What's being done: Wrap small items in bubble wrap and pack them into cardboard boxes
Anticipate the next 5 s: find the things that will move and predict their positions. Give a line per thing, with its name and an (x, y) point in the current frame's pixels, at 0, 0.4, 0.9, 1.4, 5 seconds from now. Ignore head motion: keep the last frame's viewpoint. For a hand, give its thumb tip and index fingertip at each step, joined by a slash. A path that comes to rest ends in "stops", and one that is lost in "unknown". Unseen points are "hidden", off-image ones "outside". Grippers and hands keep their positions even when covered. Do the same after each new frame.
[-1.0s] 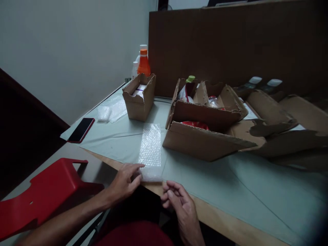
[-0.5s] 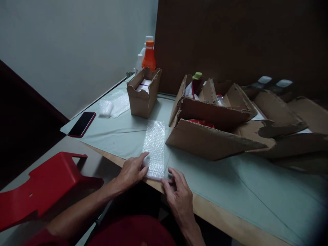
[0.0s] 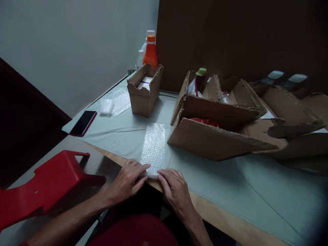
bubble wrap sheet with small item: (153, 154) (152, 150) (153, 153) (152, 157) (240, 161)
cardboard box with red snack packets: (215, 131) (215, 131) (215, 131) (215, 131) (208, 162)
left hand: (145, 176)/(151, 166) (145, 166)/(148, 157) (145, 167)/(149, 157) (146, 166)/(148, 156) (184, 159)/(172, 131)
right hand: (161, 174)/(157, 172) (160, 172)/(154, 166) (161, 173)/(155, 166) (162, 173)/(156, 165) (251, 188)/(250, 174)

